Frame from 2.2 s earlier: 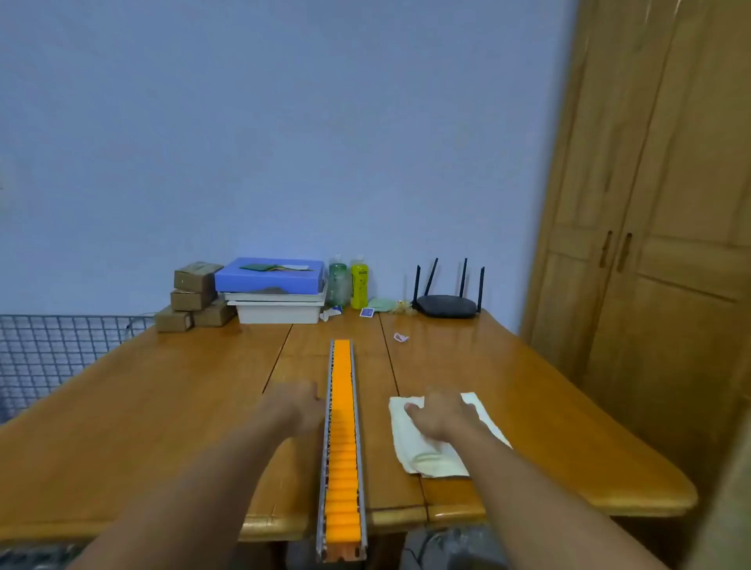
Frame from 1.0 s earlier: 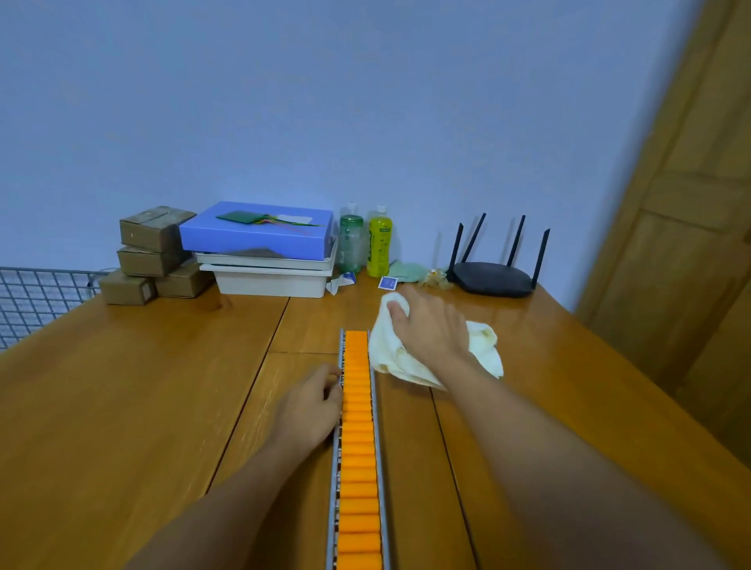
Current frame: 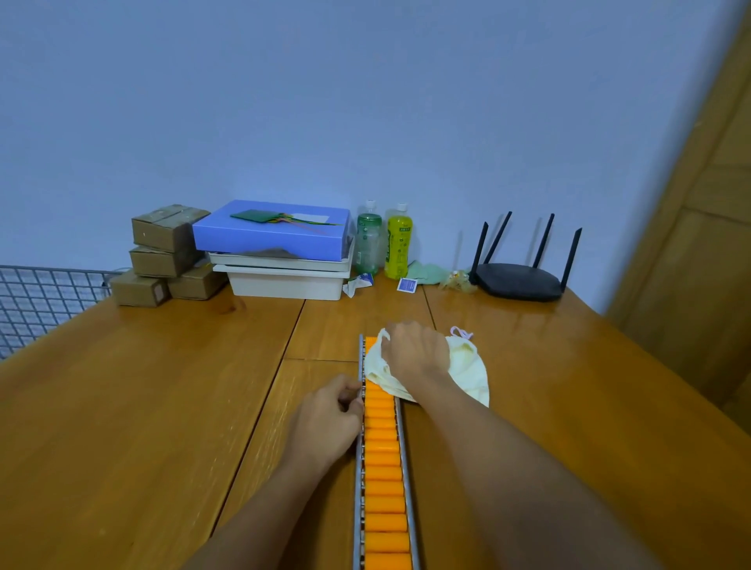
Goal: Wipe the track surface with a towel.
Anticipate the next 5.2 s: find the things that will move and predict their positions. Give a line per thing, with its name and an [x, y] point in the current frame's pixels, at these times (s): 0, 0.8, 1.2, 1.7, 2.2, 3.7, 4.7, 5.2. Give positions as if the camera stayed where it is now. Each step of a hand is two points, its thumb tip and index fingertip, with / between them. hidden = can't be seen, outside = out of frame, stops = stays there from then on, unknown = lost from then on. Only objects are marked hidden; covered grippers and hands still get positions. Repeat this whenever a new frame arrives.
white towel: [429, 369] [416, 401] [422, 406] [465, 428] [463, 453] outside outside outside
left hand: [361, 393]/[365, 384] [360, 392]/[355, 416] [359, 401]/[365, 411] [359, 397]/[358, 385] [357, 399]/[360, 389] [351, 539]/[362, 530] outside/[358, 563] outside
right hand: [390, 335]/[394, 337] [358, 357]/[365, 357] [372, 366]/[373, 364] [415, 377]/[422, 384] [408, 383]/[410, 383] [383, 477]/[400, 480] outside outside

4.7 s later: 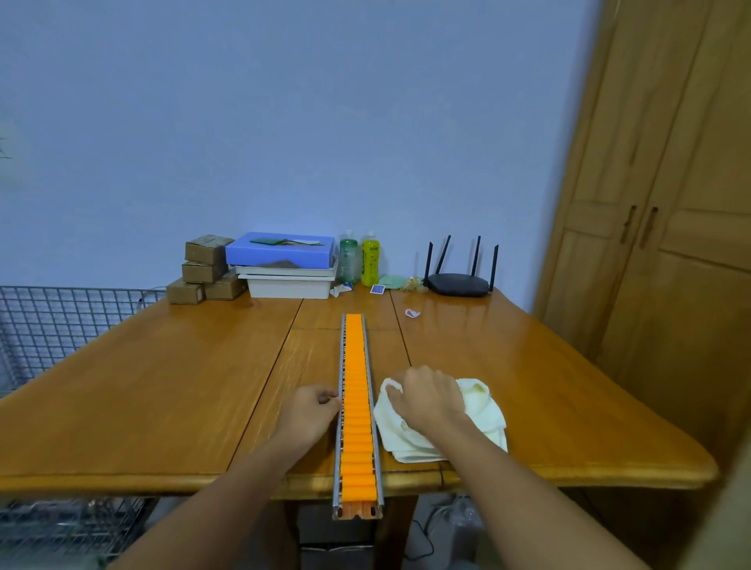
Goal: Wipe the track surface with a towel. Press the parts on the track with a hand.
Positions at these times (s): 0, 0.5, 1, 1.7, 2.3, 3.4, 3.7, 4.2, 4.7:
white towel: [440, 420] [401, 437] [427, 448] [421, 474] [424, 508] [459, 372] [437, 393] stops
left hand: [340, 396]/[340, 391] [332, 430]/[339, 440] [340, 429]/[338, 426] [336, 451]/[341, 446] [339, 462]/[337, 463] [336, 395]/[340, 412] [338, 382]/[341, 398] [336, 372]/[343, 375] [338, 346]/[340, 345]
right hand: [389, 379]/[403, 388] [346, 388]/[350, 384] [371, 413]/[381, 419] [359, 416]/[365, 413] [357, 450]/[368, 446] [422, 328]/[425, 322] [398, 384]/[411, 364] [397, 373]/[411, 363] [374, 327]/[378, 330]

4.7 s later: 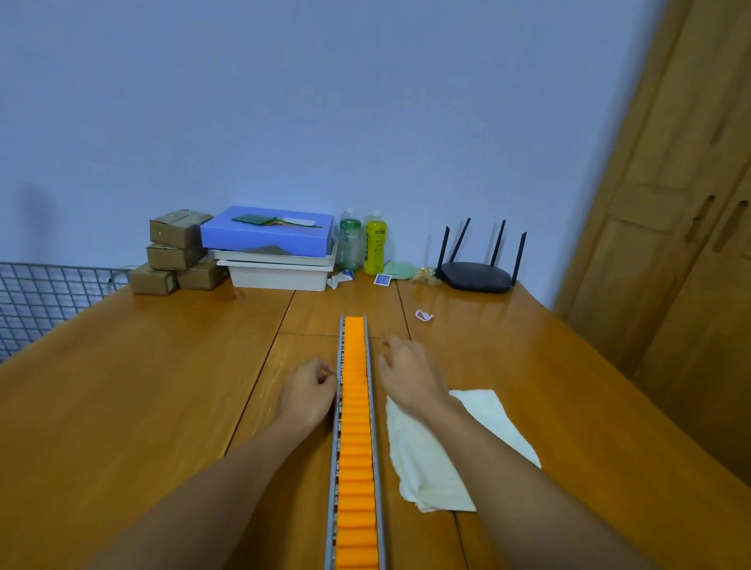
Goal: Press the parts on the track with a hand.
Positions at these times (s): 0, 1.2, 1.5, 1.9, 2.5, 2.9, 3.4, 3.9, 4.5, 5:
left hand: [334, 373]/[337, 371] [339, 350]/[342, 345] [339, 351]/[341, 345] [336, 362]/[341, 360] [331, 389]/[334, 383] [332, 407]/[334, 401] [328, 432]/[332, 430] [327, 475]/[333, 466] [328, 531]/[330, 511] outside
right hand: [381, 351]/[385, 353] [342, 322]/[354, 326] [343, 329]/[356, 335] [343, 342]/[356, 344] [342, 370]/[359, 370] [344, 391]/[361, 388] [346, 424]/[364, 414] [347, 464]/[368, 449] [347, 533]/[373, 504] outside

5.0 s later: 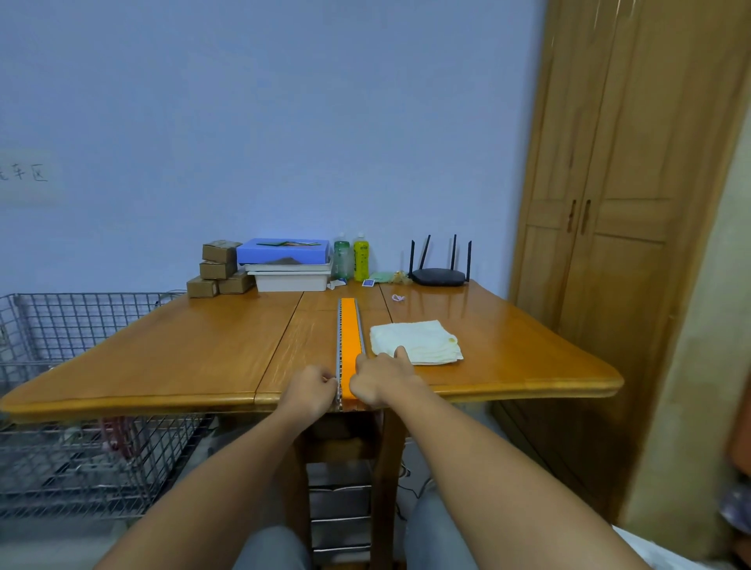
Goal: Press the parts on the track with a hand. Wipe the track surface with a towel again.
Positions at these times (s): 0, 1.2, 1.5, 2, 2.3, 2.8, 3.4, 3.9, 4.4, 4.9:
white towel: [415, 342] [415, 342] [415, 342] [414, 344] [408, 340] [405, 329] [367, 300] [370, 307] [387, 308] [367, 320]
left hand: [334, 377]/[337, 379] [323, 369]/[326, 382] [333, 351]/[336, 360] [337, 333]/[341, 340] [336, 324]/[339, 330] [336, 312]/[338, 314] [339, 309]/[340, 305] [340, 309]/[341, 308] [338, 311]/[340, 308] [334, 314]/[343, 316]
right hand: [357, 370]/[364, 367] [384, 357]/[390, 360] [391, 345]/[399, 346] [378, 337]/[395, 317] [372, 333]/[386, 317] [380, 308]/[386, 306] [344, 284]/[347, 284] [348, 294]/[350, 293] [367, 290]/[370, 291] [343, 302]/[345, 303]

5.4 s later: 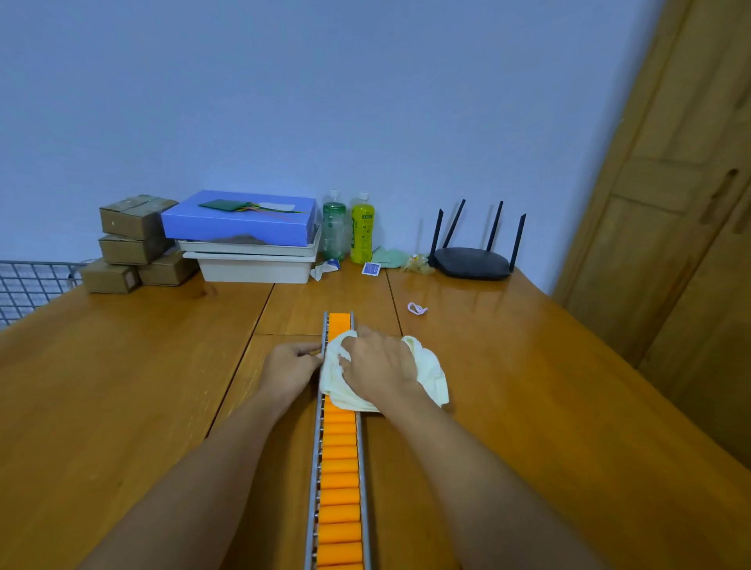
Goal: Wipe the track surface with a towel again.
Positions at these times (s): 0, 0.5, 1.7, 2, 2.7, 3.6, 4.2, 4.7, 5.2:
white towel: [384, 373] [409, 382] [408, 433] [433, 446] [394, 540] [463, 565] outside outside outside
left hand: [320, 355]/[324, 342] [321, 365]/[321, 356] [316, 424]/[319, 408] [316, 440]/[317, 425] [296, 536]/[309, 564] [309, 544]/[317, 544] outside outside outside
right hand: [342, 352]/[348, 343] [364, 355]/[368, 342] [357, 404]/[363, 391] [379, 417]/[385, 404] [317, 513]/[337, 482] [386, 542]/[400, 512] outside outside outside

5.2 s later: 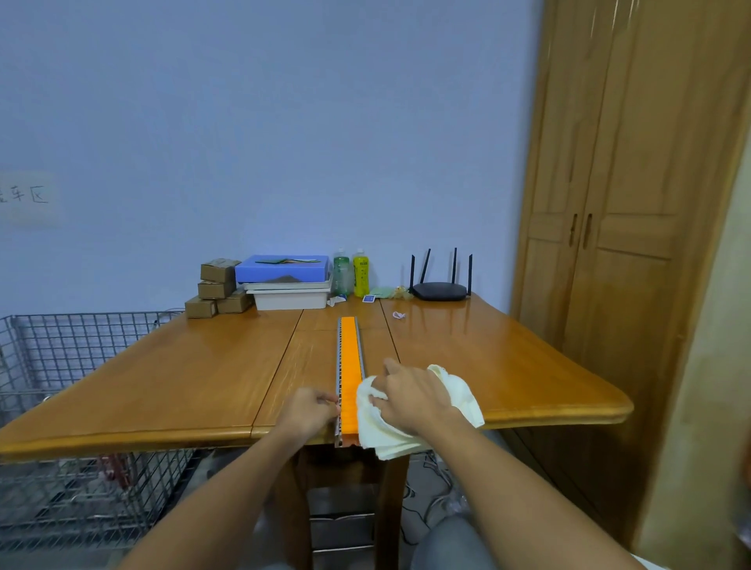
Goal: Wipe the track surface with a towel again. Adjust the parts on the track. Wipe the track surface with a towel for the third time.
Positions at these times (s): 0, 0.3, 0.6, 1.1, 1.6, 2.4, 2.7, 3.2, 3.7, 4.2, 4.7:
white towel: [419, 410] [425, 368] [431, 353] [421, 380] [422, 378] [415, 383] [415, 383] [422, 385] [408, 363] [382, 324] [385, 330]
left hand: [338, 407]/[339, 400] [338, 405]/[339, 395] [337, 388]/[341, 386] [337, 376]/[343, 381] [328, 364]/[336, 367] [338, 329]/[338, 324] [346, 321]/[347, 318] [346, 320]/[343, 317] [338, 323]/[339, 320] stops
right hand: [371, 391]/[378, 385] [386, 354]/[392, 347] [398, 335]/[402, 325] [383, 378]/[393, 361] [387, 353]/[398, 348] [380, 331]/[388, 341] [383, 327]/[389, 335] [379, 355]/[383, 358] [384, 334]/[378, 333] [368, 304]/[361, 300] [355, 313]/[356, 316]

